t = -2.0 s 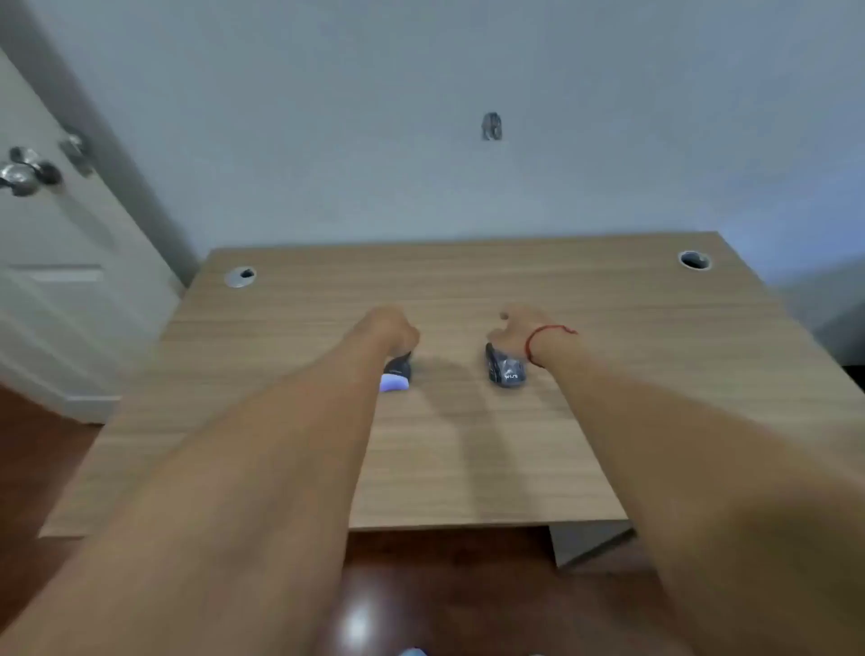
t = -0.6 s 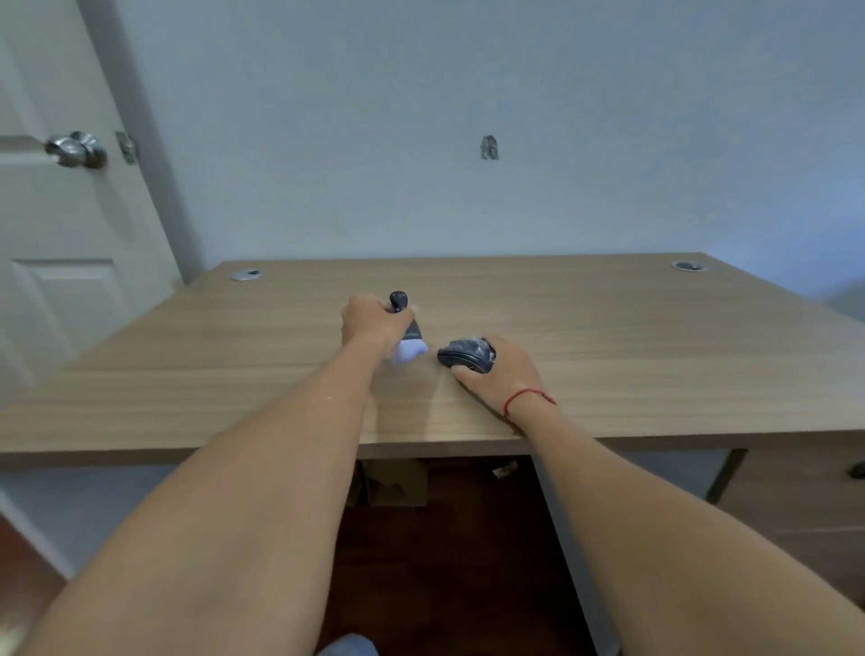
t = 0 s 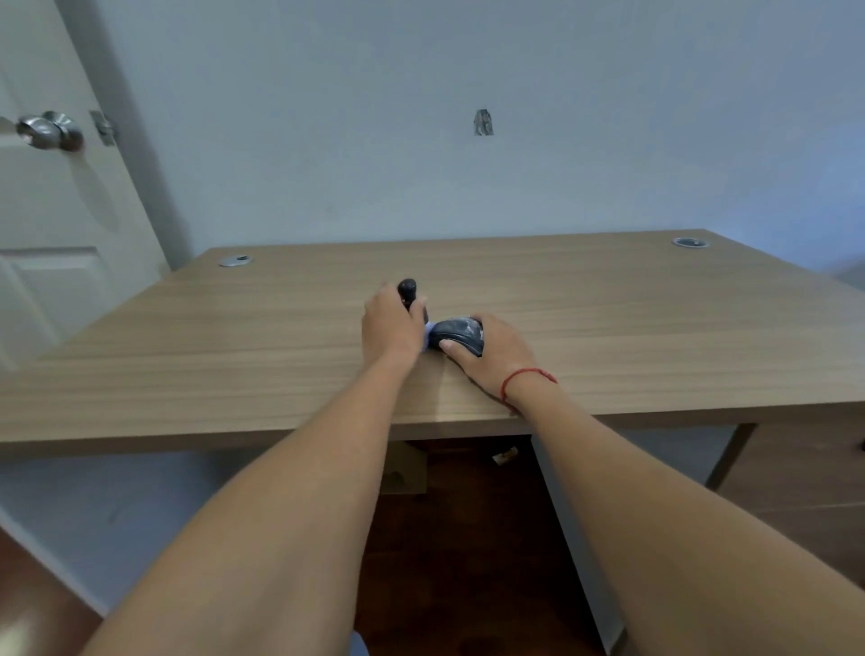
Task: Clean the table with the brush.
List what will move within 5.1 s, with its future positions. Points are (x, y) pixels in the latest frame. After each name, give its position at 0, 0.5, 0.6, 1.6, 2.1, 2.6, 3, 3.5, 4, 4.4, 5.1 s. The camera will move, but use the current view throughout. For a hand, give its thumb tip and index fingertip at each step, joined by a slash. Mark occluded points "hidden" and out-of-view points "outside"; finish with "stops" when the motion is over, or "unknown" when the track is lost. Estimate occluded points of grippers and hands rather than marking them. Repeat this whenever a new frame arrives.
black brush with white bristles: (418, 311) (422, 315) (413, 322) (421, 318) (426, 307) (429, 303) (420, 310) (419, 321) (430, 317) (428, 316) (442, 327)
dark gray computer mouse: (457, 335) (465, 336) (460, 337) (464, 337) (465, 337) (461, 336) (458, 337) (461, 334) (469, 334) (473, 338) (478, 332)
left hand: (420, 295)/(404, 302) (420, 294)/(408, 304) (416, 301)/(403, 313) (424, 292)/(413, 315) (426, 282)/(419, 305) (432, 278)/(420, 299) (424, 290)/(412, 311) (420, 301)/(409, 319) (431, 294)/(419, 315) (425, 297)/(413, 315) (441, 309)/(434, 321)
right hand: (441, 343)/(463, 327) (445, 346)/(462, 332) (445, 345)/(460, 330) (446, 346)/(466, 321) (451, 348)/(473, 321) (442, 350)/(461, 325) (449, 343)/(464, 335) (453, 341)/(472, 334) (457, 341)/(481, 337) (482, 307)/(485, 333) (479, 310)/(487, 333)

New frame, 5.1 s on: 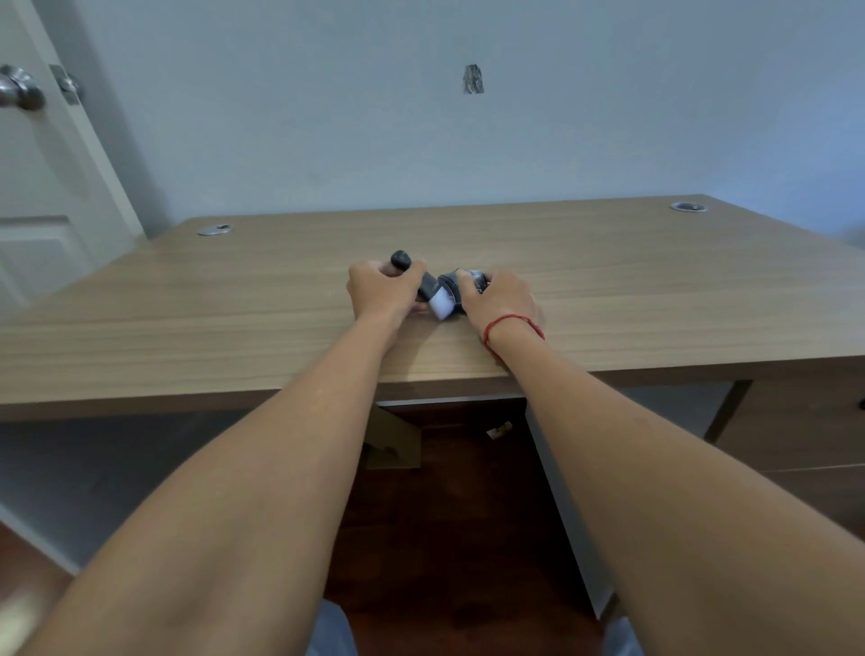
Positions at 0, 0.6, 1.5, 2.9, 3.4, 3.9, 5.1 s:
black brush with white bristles: (423, 283) (420, 274) (416, 273) (402, 264) (415, 255) (422, 259) (424, 277)
left hand: (423, 266)/(416, 279) (417, 252)/(411, 268) (417, 252)/(414, 269) (405, 241)/(399, 254) (422, 234)/(406, 256) (429, 244)/(413, 264) (433, 262)/(416, 278)
right hand: (463, 267)/(473, 293) (461, 266)/(470, 288) (457, 267)/(466, 285) (427, 292)/(471, 288) (430, 292)/(466, 281) (436, 298)/(469, 270) (472, 284)/(493, 291)

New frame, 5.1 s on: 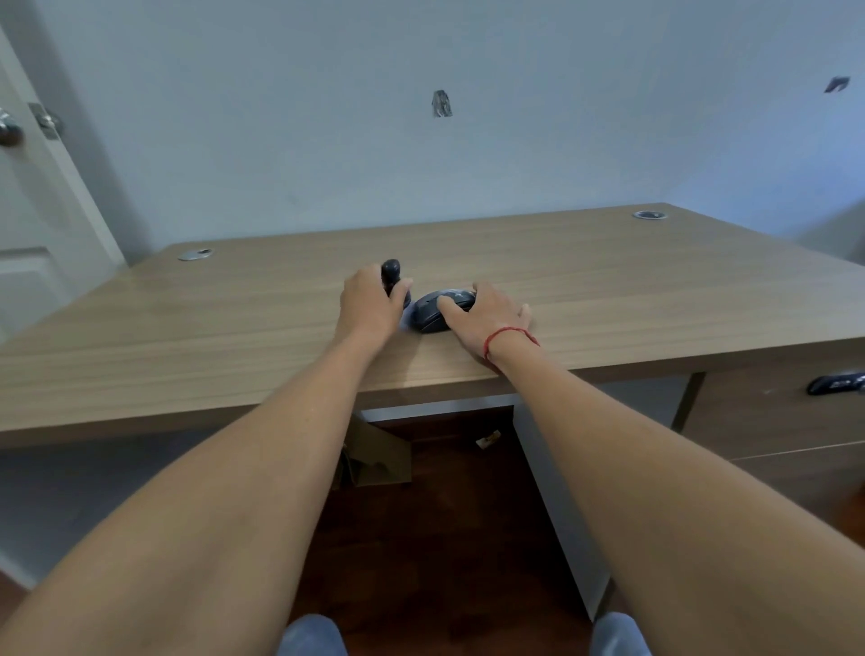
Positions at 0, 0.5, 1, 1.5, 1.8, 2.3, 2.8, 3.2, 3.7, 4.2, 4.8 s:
black brush with white bristles: (399, 291) (398, 292) (414, 270) (399, 292) (415, 263) (406, 293) (406, 291) (415, 282) (418, 269) (417, 283) (409, 291)
left hand: (407, 276)/(392, 293) (403, 275)/(388, 294) (417, 253)/(402, 276) (402, 275)/(386, 296) (418, 251)/(403, 271) (417, 278)/(400, 298) (415, 272)/(395, 296) (427, 260)/(407, 290) (423, 247)/(407, 282) (423, 265)/(402, 298) (411, 267)/(409, 294)
right hand: (444, 296)/(466, 301) (440, 291)/(472, 293) (452, 285)/(468, 279) (451, 284)/(451, 293) (414, 298)/(448, 305) (418, 309)/(452, 286) (411, 314)/(451, 291) (416, 315)/(451, 289) (417, 319)/(451, 292) (419, 321)/(452, 306) (438, 297)/(453, 282)

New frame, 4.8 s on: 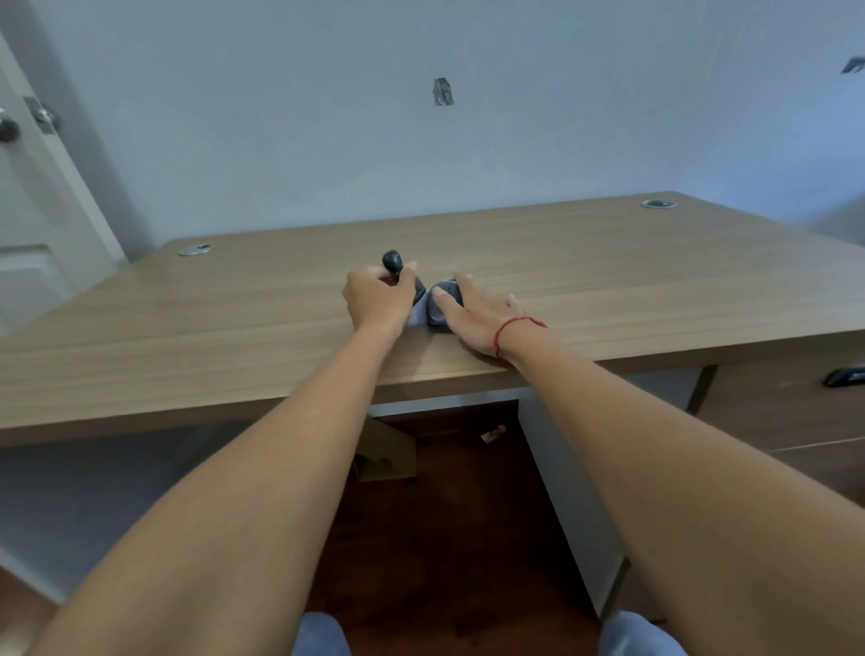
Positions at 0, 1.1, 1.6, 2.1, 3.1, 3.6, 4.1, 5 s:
black brush with white bristles: (409, 285) (407, 296) (418, 262) (410, 284) (399, 262) (399, 277) (385, 286) (402, 270)
left hand: (411, 260)/(409, 288) (415, 269)/(405, 285) (426, 241)/(411, 275) (423, 267)/(406, 298) (408, 240)/(391, 277) (411, 262)/(391, 289) (395, 267)/(374, 293) (411, 255)/(388, 279)
right hand: (438, 291)/(454, 275) (440, 287)/(450, 281) (415, 305)/(453, 308) (426, 309)/(453, 301) (426, 306)/(446, 288) (434, 293)/(451, 277) stops

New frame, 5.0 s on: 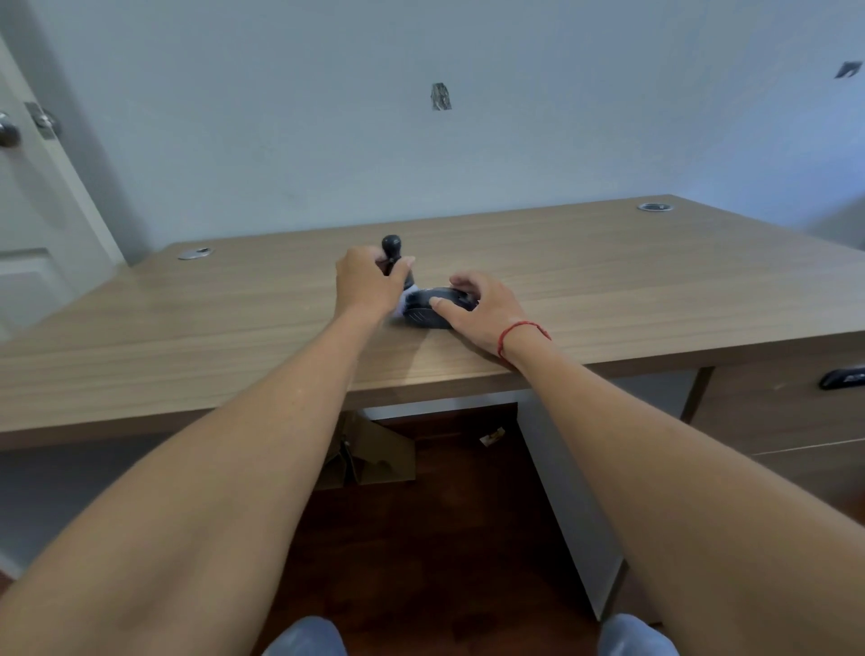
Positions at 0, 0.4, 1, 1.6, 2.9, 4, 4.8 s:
black brush with white bristles: (400, 273) (414, 267) (393, 284) (400, 282) (426, 266) (438, 261) (444, 273)
left hand: (409, 258)/(385, 283) (425, 251)/(399, 277) (407, 273)/(389, 295) (410, 265)/(400, 289) (439, 265)/(430, 256) (455, 260)/(442, 259) (455, 262)/(452, 262)
right hand: (433, 300)/(448, 279) (432, 302)/(449, 280) (432, 297)/(450, 276) (458, 287)/(448, 290) (415, 317)/(446, 295) (409, 322)/(440, 295) (410, 325)/(436, 306)

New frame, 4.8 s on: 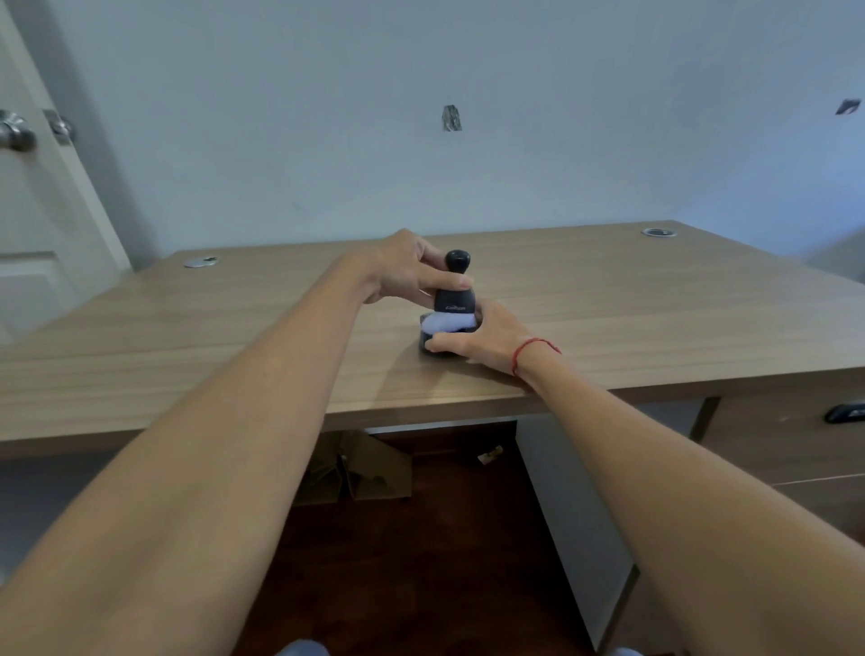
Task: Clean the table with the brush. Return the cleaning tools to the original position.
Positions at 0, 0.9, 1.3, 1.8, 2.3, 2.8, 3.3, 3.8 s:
black brush with white bristles: (453, 293) (428, 297) (432, 310) (372, 266) (385, 273) (398, 275) (389, 277) (396, 313)
dark gray computer mouse: (446, 338) (447, 336) (454, 337) (409, 303) (415, 296) (426, 305) (425, 307) (445, 307)
left hand: (465, 284)/(461, 282) (435, 278)/(421, 287) (444, 295)/(425, 305) (370, 248)/(364, 257) (391, 258)/(380, 272) (405, 254)/(392, 274) (395, 261)/(387, 276) (409, 314)/(410, 309)
right hand: (418, 344)/(444, 325) (417, 360)/(465, 299) (426, 358)/(458, 318) (400, 344)/(449, 287) (383, 312)/(413, 291) (390, 324)/(428, 285) (393, 327)/(429, 286) (430, 319)/(448, 301)

